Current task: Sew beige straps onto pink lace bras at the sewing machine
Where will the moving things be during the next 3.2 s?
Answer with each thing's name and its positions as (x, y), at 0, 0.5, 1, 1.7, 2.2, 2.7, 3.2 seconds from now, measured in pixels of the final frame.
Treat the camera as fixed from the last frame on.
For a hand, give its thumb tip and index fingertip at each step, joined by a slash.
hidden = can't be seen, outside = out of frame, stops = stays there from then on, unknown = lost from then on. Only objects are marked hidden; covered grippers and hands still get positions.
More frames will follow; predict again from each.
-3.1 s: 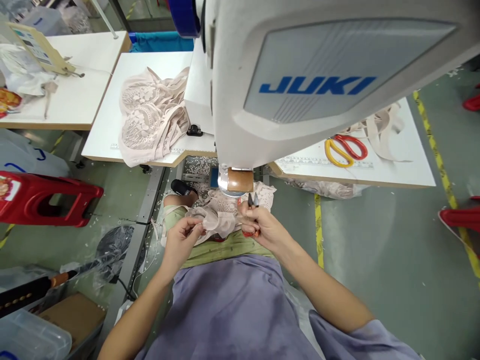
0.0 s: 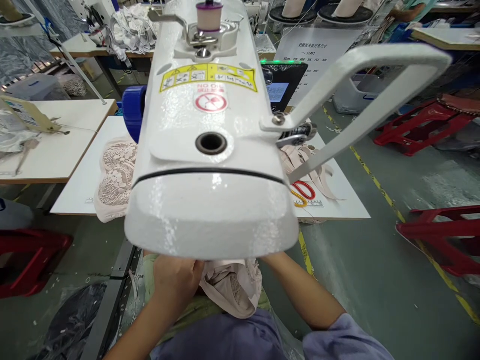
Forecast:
pink lace bra: (231, 284) (234, 284) (238, 279) (246, 278) (236, 286) (230, 310) (229, 314)
left hand: (201, 248)/(194, 265) (197, 251)/(198, 244) (198, 249)/(198, 240) (220, 251)/(223, 246) (191, 256)/(195, 248) (189, 269)/(195, 263) (210, 302)/(211, 304)

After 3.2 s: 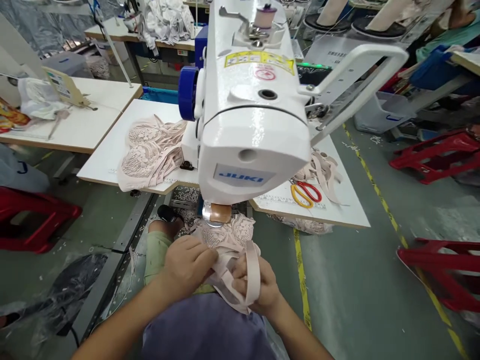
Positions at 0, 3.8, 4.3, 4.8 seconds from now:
pink lace bra: (231, 268) (222, 235) stops
pink lace bra: (150, 152) (142, 300) (196, 254) (200, 258)
left hand: (216, 257)/(216, 261) (86, 297)/(84, 298) (151, 275)/(153, 269) (145, 256)/(145, 260)
right hand: (228, 283)/(230, 280) (216, 281)/(207, 284) (244, 263)/(244, 259) (248, 255)/(248, 257)

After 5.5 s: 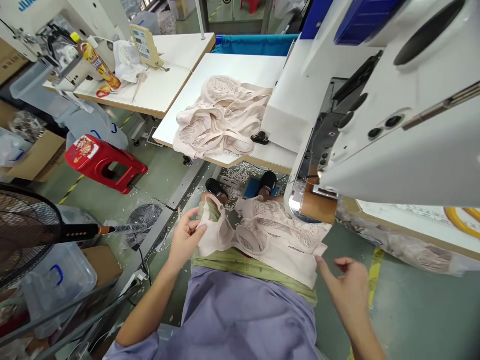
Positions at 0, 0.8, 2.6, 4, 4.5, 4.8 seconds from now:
pink lace bra: (247, 240) (257, 237) (294, 235) (287, 236) (301, 234) (310, 232)
left hand: (207, 225)/(201, 209) (239, 240)/(230, 213) (296, 315)/(298, 233) (287, 224)/(291, 217) (292, 221)/(315, 199) (291, 220)/(315, 194)
right hand: (315, 256)/(330, 261) (278, 215)/(271, 223) (341, 252)/(318, 259) unknown

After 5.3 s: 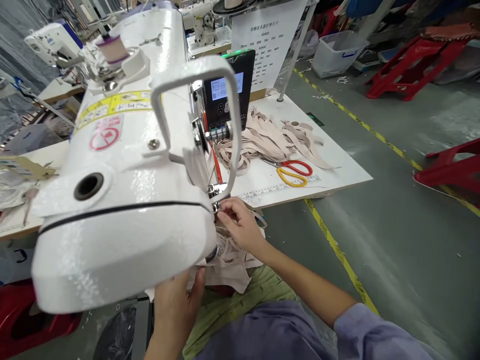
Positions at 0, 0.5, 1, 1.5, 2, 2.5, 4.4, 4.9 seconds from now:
pink lace bra: (223, 268) (220, 269) (211, 281) (234, 310) (240, 355) (208, 345) (218, 283) (212, 283)
pink lace bra: (97, 217) (97, 217) (97, 217) (97, 217) (97, 217) (97, 217) (97, 217) (107, 219)
left hand: (200, 267)/(195, 245) (204, 268)/(201, 244) (206, 271)/(172, 248) (247, 323)/(219, 284) (217, 325)/(234, 290) (207, 329)/(209, 354) (159, 278)/(163, 259) (83, 239)/(73, 229)
right hand: (220, 212)/(219, 214) (222, 225)/(219, 228) (215, 250)/(219, 240) (236, 271)/(238, 284) (231, 316)/(239, 329) (231, 326)/(227, 326) unknown

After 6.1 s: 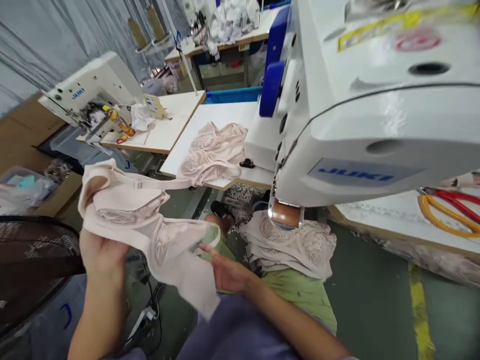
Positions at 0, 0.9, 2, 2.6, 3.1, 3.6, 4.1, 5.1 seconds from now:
pink lace bra: (150, 228) (242, 256) (251, 249) (259, 247) (259, 249) (266, 250) (266, 242) (268, 239)
red and yellow handled scissors: (446, 210) (446, 210) (446, 210) (446, 210) (446, 210) (443, 193) (449, 221) (305, 280)
left hand: (97, 187)/(111, 169) (204, 245)/(201, 247) (256, 244)/(258, 254) (258, 242)/(258, 252) (260, 243)/(259, 253) (260, 242)/(253, 249) (278, 236)/(278, 245) (277, 249)/(279, 249)
right hand: (210, 256)/(198, 252) (284, 254)/(292, 251) (263, 249)/(261, 248) (309, 249)/(309, 243) (281, 241)/(277, 246) (444, 202)/(453, 195) (449, 220)/(464, 223) (308, 302)/(295, 255)

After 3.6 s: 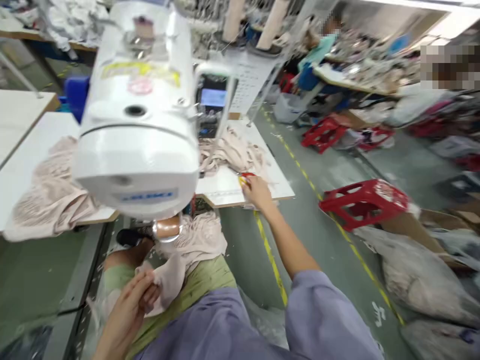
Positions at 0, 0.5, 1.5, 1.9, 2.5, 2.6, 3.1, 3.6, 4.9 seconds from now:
pink lace bra: (154, 285) (145, 281) (150, 273) (156, 268) stops
red and yellow handled scissors: (245, 179) (250, 193) (193, 283) (195, 281) (202, 283) (205, 281) (206, 286) (197, 285) (186, 282)
left hand: (157, 271)/(156, 282) (163, 260)/(169, 268) (170, 271)/(174, 268) (172, 275)/(176, 271) (168, 284)/(170, 277) (167, 286)/(170, 279) (171, 288)/(174, 286) (172, 281)/(175, 278) (164, 278)/(166, 273)
right hand: (247, 184)/(248, 179) (251, 192)/(255, 192) (208, 299)/(189, 263) (191, 287)/(183, 259) (191, 294)/(181, 265) (192, 295)/(182, 265) (196, 297)/(183, 271) (192, 295)/(183, 267) (189, 290)/(181, 266)

